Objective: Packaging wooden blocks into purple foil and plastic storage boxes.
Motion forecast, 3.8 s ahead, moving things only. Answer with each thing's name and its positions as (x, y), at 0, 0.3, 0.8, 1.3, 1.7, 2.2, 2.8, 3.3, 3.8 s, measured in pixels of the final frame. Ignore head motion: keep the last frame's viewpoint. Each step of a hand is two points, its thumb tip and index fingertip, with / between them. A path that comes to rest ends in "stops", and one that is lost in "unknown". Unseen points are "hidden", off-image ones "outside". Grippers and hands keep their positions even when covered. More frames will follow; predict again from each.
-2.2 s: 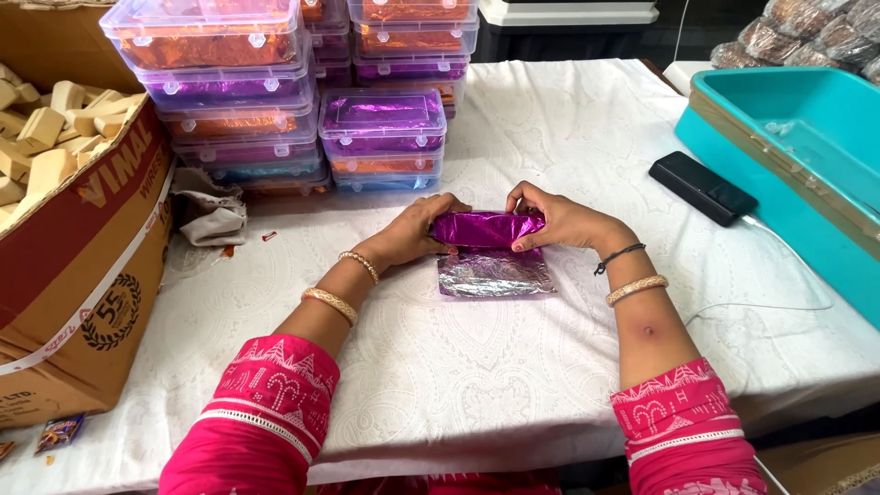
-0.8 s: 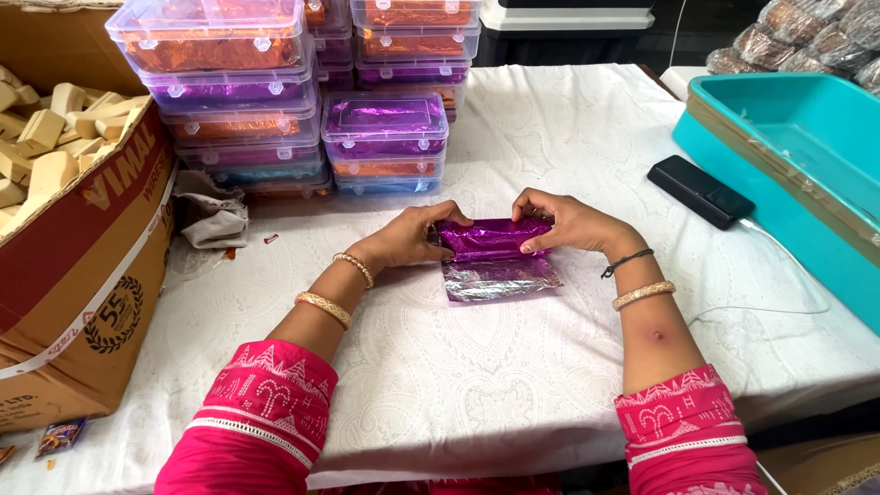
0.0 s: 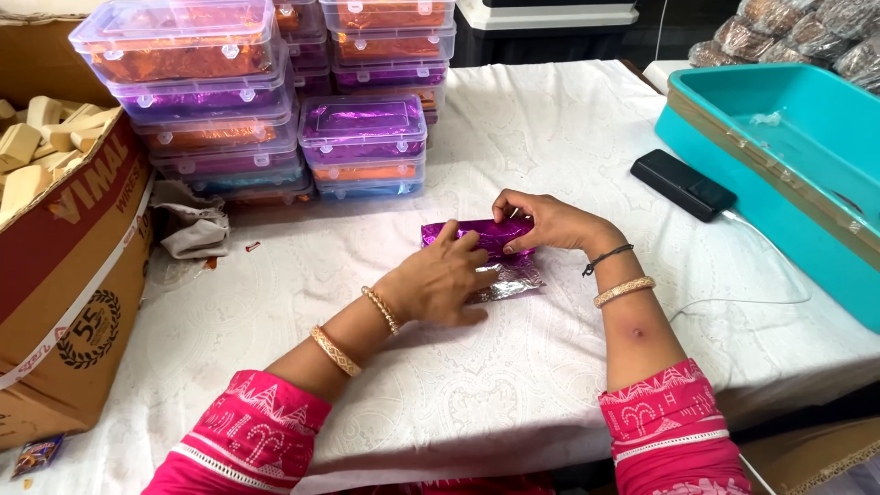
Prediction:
left hand: (483, 313)/(481, 284) (485, 304)/(478, 282) (498, 291)/(490, 267) (480, 264)/(479, 255) (465, 234)/(460, 232) (465, 235)/(462, 229) (463, 226)/(440, 224) (459, 222)/(436, 226) (452, 215)/(435, 216)
right hand: (505, 255)/(500, 227) (506, 255)/(500, 228) (505, 254)/(499, 226) (502, 253)/(495, 226) (500, 240)/(490, 223) (497, 248)/(499, 231) (496, 233)/(497, 227) stops

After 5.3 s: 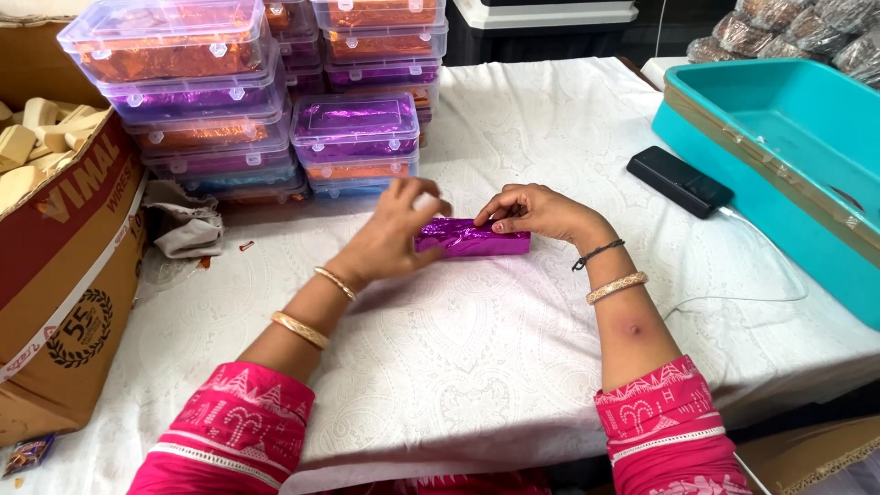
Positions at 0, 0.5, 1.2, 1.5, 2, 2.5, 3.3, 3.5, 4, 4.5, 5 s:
purple foil-wrapped block bundle: (473, 238) (475, 243) (496, 241) (527, 198) (540, 179) (536, 179) (515, 177) (507, 182) (492, 175) (498, 171) (498, 171)
white wiping cloth: (186, 223) (186, 223) (186, 223) (186, 223) (186, 223) (186, 223) (186, 223) (186, 223) (182, 205) (423, 266) (442, 240)
left hand: (437, 255)/(447, 220) (459, 235)/(456, 221) (475, 254)/(466, 239) (504, 218)/(502, 203) (511, 197)/(510, 180) (509, 214)/(510, 187) (322, 358)/(305, 337) (263, 334)/(255, 302) (269, 250)/(250, 214) (299, 220)/(313, 211) outside
right hand: (492, 234)/(478, 224) (494, 241)/(479, 222) (516, 251)/(498, 231) (540, 208)/(532, 184) (544, 189)/(550, 164) (563, 172)/(571, 161) (550, 155)/(555, 165) (523, 170)/(532, 176) (485, 184)/(492, 181) (436, 276)/(414, 252) (458, 251)/(445, 230)

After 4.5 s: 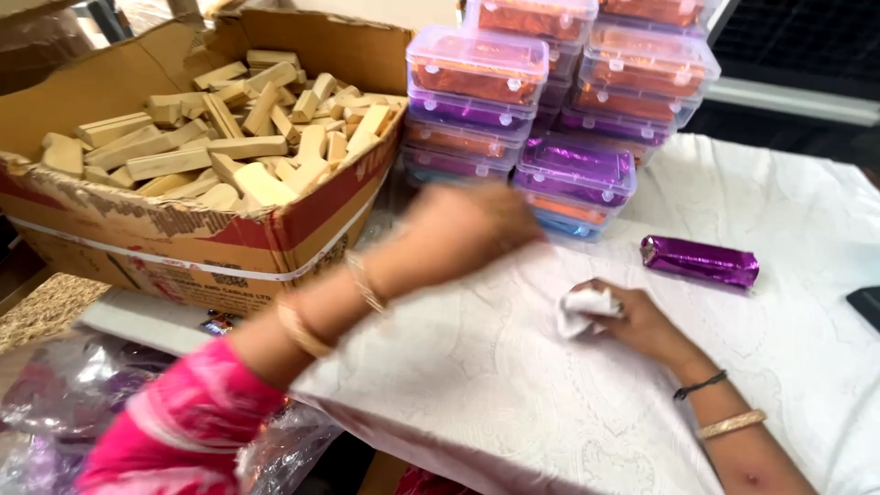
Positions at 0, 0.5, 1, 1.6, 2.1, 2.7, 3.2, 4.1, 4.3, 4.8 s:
white wiping cloth: (586, 311) (619, 295) (618, 298) (615, 294) (616, 292) (623, 278) (648, 258) (637, 252) (655, 258) (687, 252)
wooden block: hidden hidden hidden (177, 187) hidden hidden (620, 273) (610, 258) (618, 260) (628, 282)
left hand: (517, 239)/(531, 235) (198, 219)/(198, 193) (198, 214)/(187, 204) (184, 130)/(178, 121) unknown
right hand: (586, 322)/(572, 291) (623, 308)/(613, 282) (619, 311)/(611, 284) (606, 292)/(622, 294) (604, 278)/(627, 300) (629, 254)/(601, 263) (647, 243)/(644, 272) (632, 253)/(637, 249) (635, 267)/(654, 252) (668, 251)/(684, 253)

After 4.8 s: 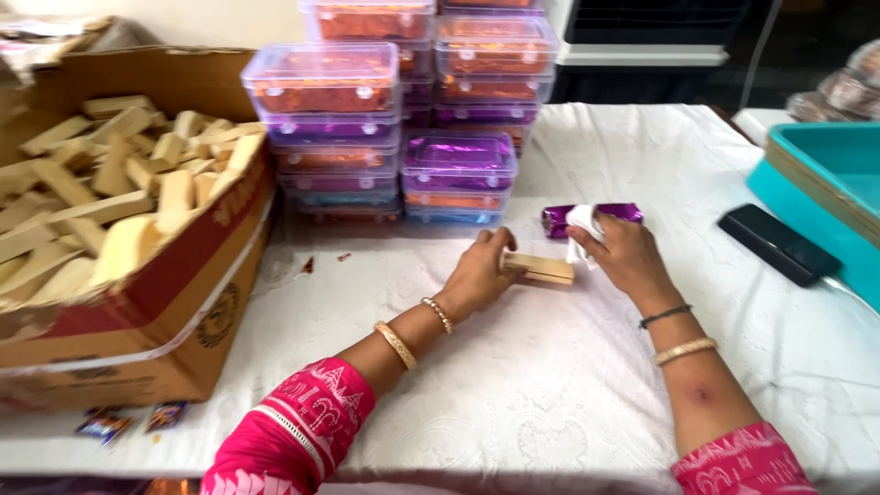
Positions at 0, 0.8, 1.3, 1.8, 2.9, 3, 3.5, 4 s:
white wiping cloth: (582, 230) (586, 237) (586, 240) (579, 233) (550, 228) (548, 228) (585, 226) hidden
wooden block: hidden hidden hidden hidden (533, 229) (532, 231) (542, 256) (542, 285)
left hand: (525, 273)/(513, 251) (96, 291)/(105, 267) (72, 279)/(50, 271) unknown
right hand: (567, 231)/(584, 230) (575, 231)/(589, 232) (574, 233)/(595, 244) (588, 215)/(590, 240) (521, 240)/(541, 230) (518, 248)/(535, 226) (580, 216)/(581, 245) (550, 255)/(549, 250)

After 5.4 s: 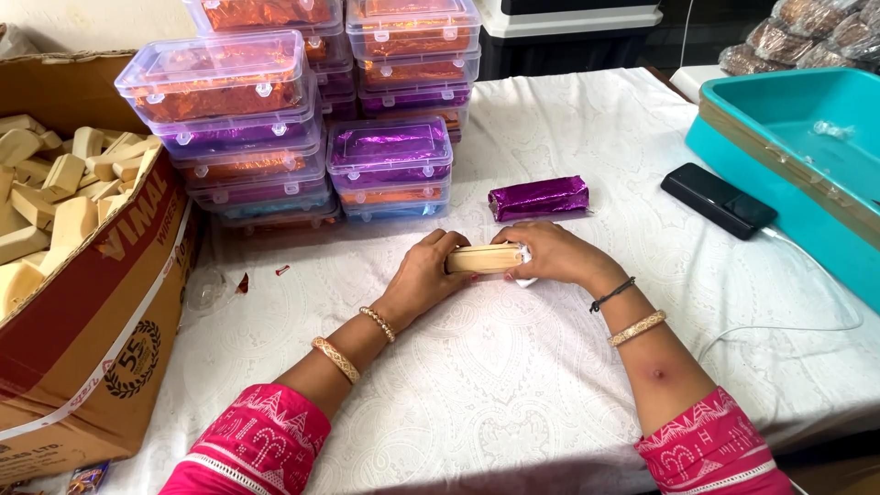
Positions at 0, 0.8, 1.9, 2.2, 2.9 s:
white wiping cloth: (525, 264) (541, 238) (528, 224) (525, 244) (515, 208)
left hand: (473, 279)/(467, 248) (471, 265)/(470, 232) (468, 261)/(461, 227) (466, 261)/(460, 227) (478, 263)/(469, 217)
right hand: (507, 284)/(497, 246) (521, 246)/(522, 218) (508, 250)/(501, 219) (514, 265)/(502, 229) (548, 179)/(507, 162)

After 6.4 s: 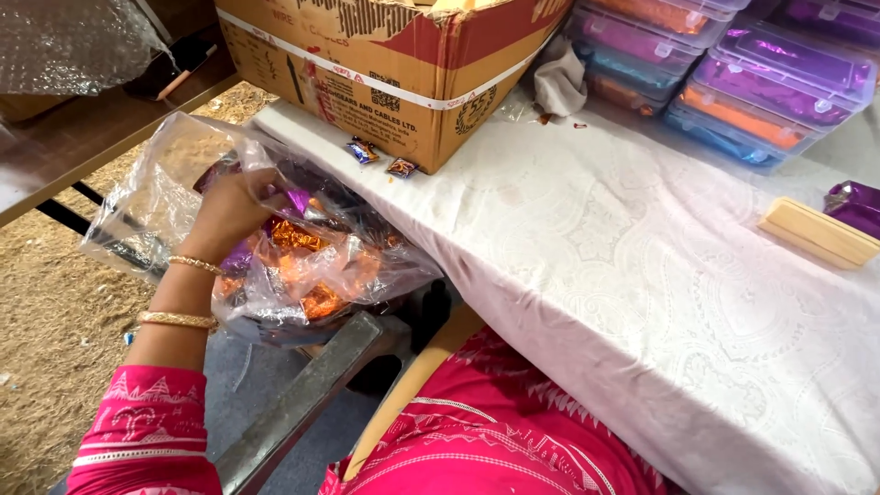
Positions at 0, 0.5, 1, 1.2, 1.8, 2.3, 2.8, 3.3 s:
purple foil sheet: (291, 201) (253, 181) (525, 283) (663, 341) (822, 338) (794, 295) outside (856, 305)
left hand: (286, 201)/(284, 193) (239, 171)/(239, 183) (485, 267)/(463, 273) (610, 322)/(598, 308) (305, 238)/(293, 234) (347, 216)/(359, 201) (562, 278)/(578, 237) (780, 290)/(825, 257)

